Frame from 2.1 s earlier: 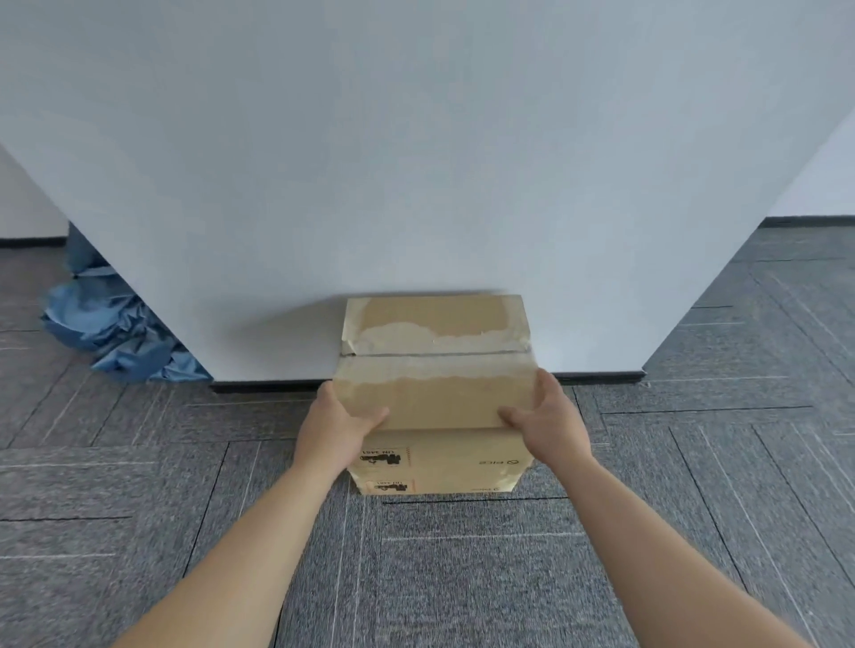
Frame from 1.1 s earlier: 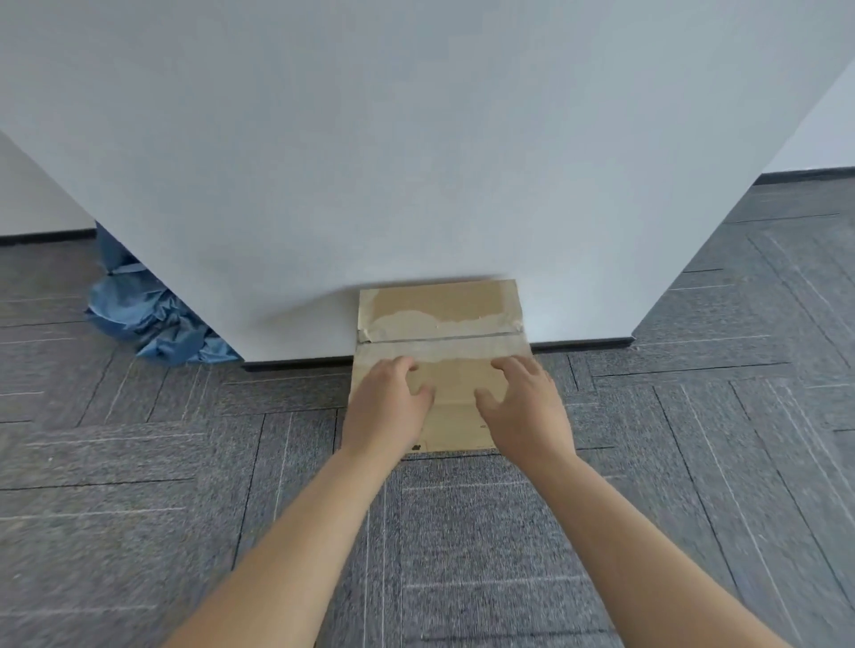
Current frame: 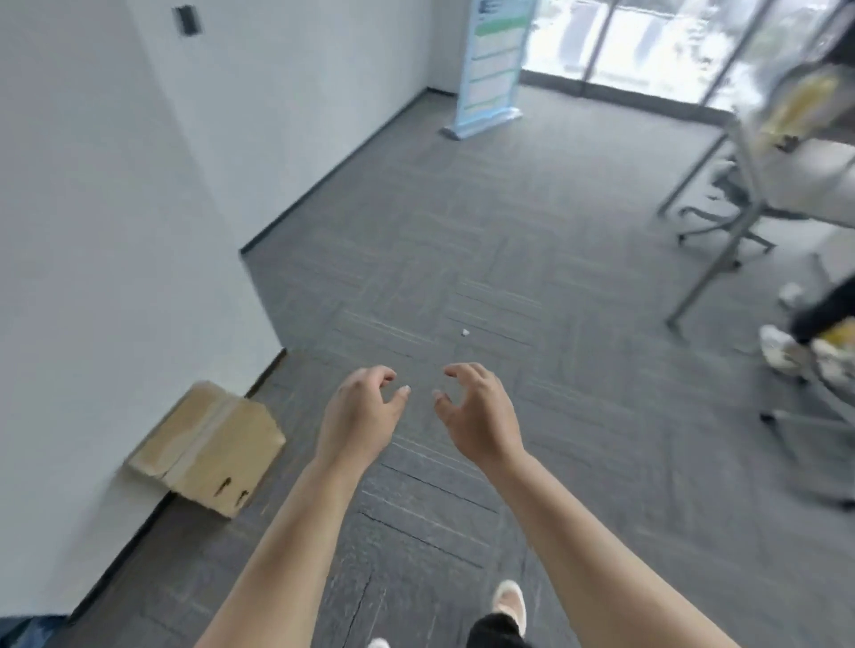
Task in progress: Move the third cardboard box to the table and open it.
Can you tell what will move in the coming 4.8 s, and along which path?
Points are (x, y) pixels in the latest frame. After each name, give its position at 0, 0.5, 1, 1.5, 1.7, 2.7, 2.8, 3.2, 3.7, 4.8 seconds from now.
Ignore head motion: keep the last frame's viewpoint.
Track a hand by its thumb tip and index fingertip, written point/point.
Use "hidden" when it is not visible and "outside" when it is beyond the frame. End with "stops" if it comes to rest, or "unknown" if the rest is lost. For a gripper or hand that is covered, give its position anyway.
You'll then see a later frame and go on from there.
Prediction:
left hand: (405, 384)/(393, 372) outside outside unknown
right hand: (437, 389)/(445, 367) outside unknown

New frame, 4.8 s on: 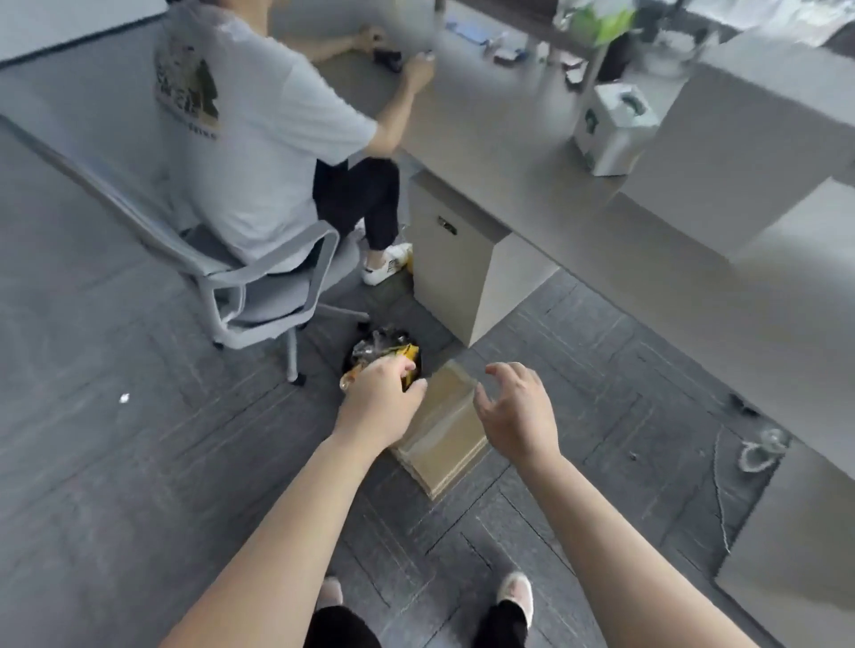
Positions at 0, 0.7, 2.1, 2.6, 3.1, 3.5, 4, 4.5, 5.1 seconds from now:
brown cardboard box with clear tape: (442, 428) (442, 428) (473, 397) (616, 436) outside outside outside outside outside
left hand: (422, 375)/(412, 363) (426, 440)/(406, 431) (439, 396)/(397, 369) (581, 401)/(532, 339) outside/(843, 381) outside outside outside outside
right hand: (480, 382)/(489, 366) (467, 412)/(470, 398) (523, 367)/(555, 345) (743, 455)/(806, 444) outside outside outside outside outside

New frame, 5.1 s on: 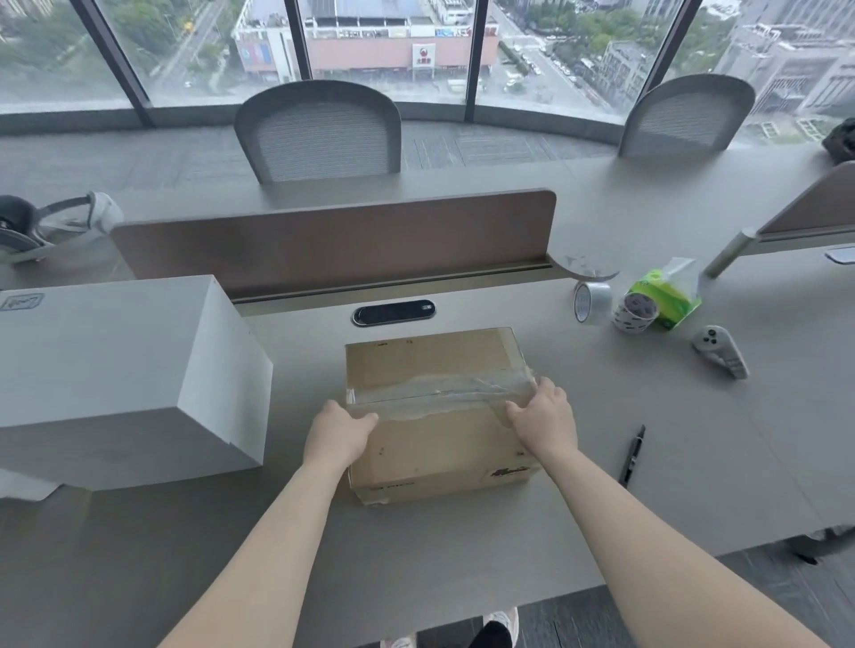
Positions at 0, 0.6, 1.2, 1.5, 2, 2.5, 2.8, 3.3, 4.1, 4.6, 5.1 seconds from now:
brown cardboard box with clear tape: (438, 414) (460, 417) (490, 440) (486, 447) (481, 441) (471, 440) (470, 437) (469, 403) (466, 411) stops
left hand: (373, 413)/(335, 407) (396, 423)/(368, 418) (385, 436)/(385, 492) (435, 492)/(425, 507) (425, 457)/(392, 441) (399, 393)/(373, 382) (384, 358)/(367, 362) (398, 301)/(369, 298) (420, 348)/(403, 331) (448, 414)/(457, 405) (455, 395)/(457, 395)
right hand: (511, 402)/(538, 384) (540, 413)/(561, 393) (614, 405)/(624, 452) (582, 476)/(579, 477) (571, 443)/(566, 430) (541, 387)/(548, 379) (537, 353)/(553, 352) (495, 310)/(513, 288) (479, 342)/(485, 320) (498, 419)/(478, 410) (500, 395)/(496, 396)

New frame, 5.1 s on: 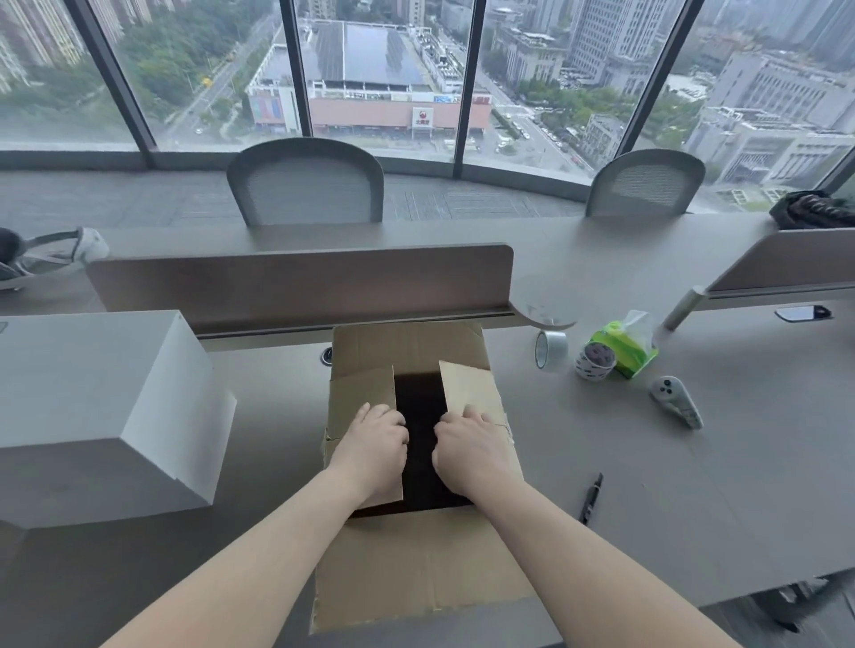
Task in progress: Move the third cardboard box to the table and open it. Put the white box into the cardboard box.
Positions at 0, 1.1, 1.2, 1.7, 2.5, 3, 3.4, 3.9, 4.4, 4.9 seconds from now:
brown cardboard box with clear tape: (421, 457) (421, 464) (423, 463) (427, 457) (427, 437) stops
white box with corner label: (96, 398) (96, 398) (96, 398) (96, 398) (96, 398) (96, 398) (96, 398) (96, 398) (76, 392) (73, 392)
left hand: (403, 435)/(408, 436) (361, 448)/(336, 436) (362, 449)/(338, 436) (361, 444)/(344, 428) (426, 409)/(415, 390) (336, 359)/(317, 337) (146, 360)/(125, 341) outside outside outside
right hand: (446, 436)/(444, 437) (480, 453)/(497, 423) (477, 452)/(499, 426) (479, 444)/(510, 424) (476, 417)/(494, 395) (363, 361)/(371, 333) (204, 354)/(216, 320) (46, 381)/(92, 345) (45, 400)/(134, 352) (45, 397)/(145, 346)

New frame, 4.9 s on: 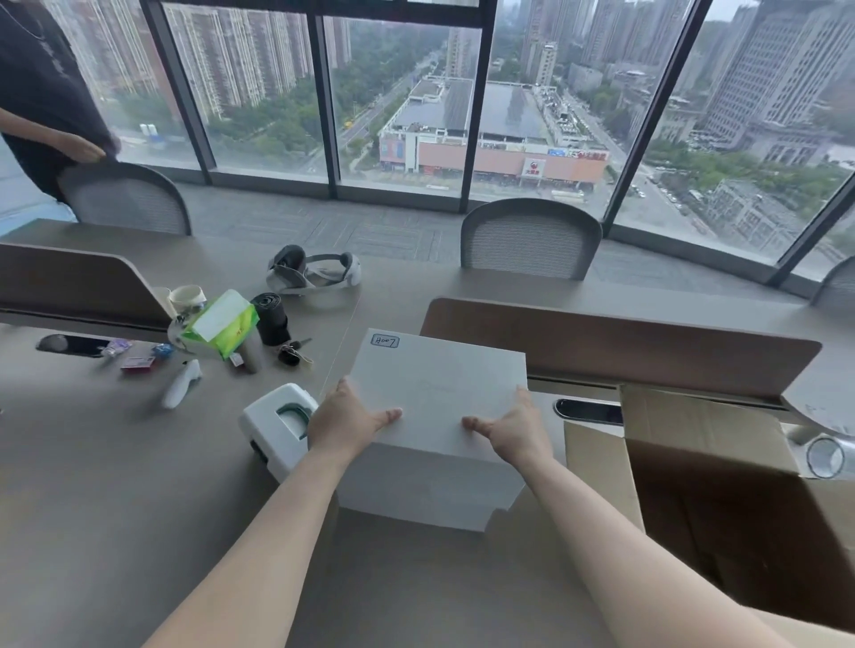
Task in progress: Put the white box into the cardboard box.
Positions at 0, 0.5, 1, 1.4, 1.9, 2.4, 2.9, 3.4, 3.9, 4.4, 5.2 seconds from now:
brown cardboard box with clear tape: (721, 528) (721, 528) (721, 528) (721, 528) (721, 528) (721, 528) (721, 528) (721, 528) (721, 528) (721, 528) (758, 577)
white box with corner label: (434, 408) (528, 392) (728, 464) (781, 508) (760, 502) (726, 516) (706, 524) (700, 531) (697, 527) (693, 524) (693, 504)
left hand: (399, 407)/(357, 389) (498, 387)/(442, 363) (742, 470)/(671, 442) (825, 528)/(751, 497) (790, 522)/(733, 496) (738, 534)/(688, 504) (715, 542)/(674, 517) (720, 582)/(674, 529) (721, 579)/(678, 517) (717, 578)/(676, 517) (715, 596)/(652, 563)
right hand: (463, 416)/(516, 385) (581, 397)/(641, 366) (847, 492)/outside outside outside (836, 542)/outside (802, 551)/(842, 522) (810, 600)/(820, 566) (801, 603)/(823, 549) (803, 600)/(819, 550) outside

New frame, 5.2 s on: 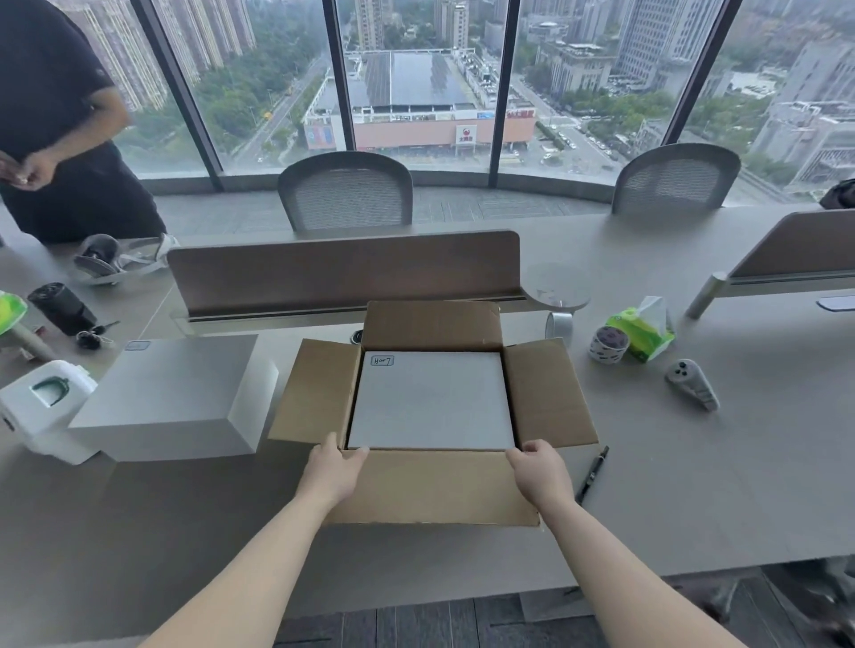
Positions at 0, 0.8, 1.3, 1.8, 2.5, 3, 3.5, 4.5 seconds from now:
brown cardboard box with clear tape: (432, 428) (430, 419) (428, 413) (421, 405) (436, 399) (432, 389) (433, 393) (434, 408)
left hand: (363, 444)/(335, 434) (373, 458)/(363, 447) (353, 451)/(345, 444) (347, 398)/(338, 405) (390, 382)/(363, 378) (382, 329)/(366, 325) (386, 315)/(365, 308) (401, 383)/(389, 382)
right hand: (515, 452)/(521, 452) (476, 465)/(496, 441) (507, 468)/(517, 456) (507, 402)/(512, 415) (495, 381)/(500, 373) (486, 335)/(490, 332) (471, 315)/(487, 308) (476, 387)/(479, 383)

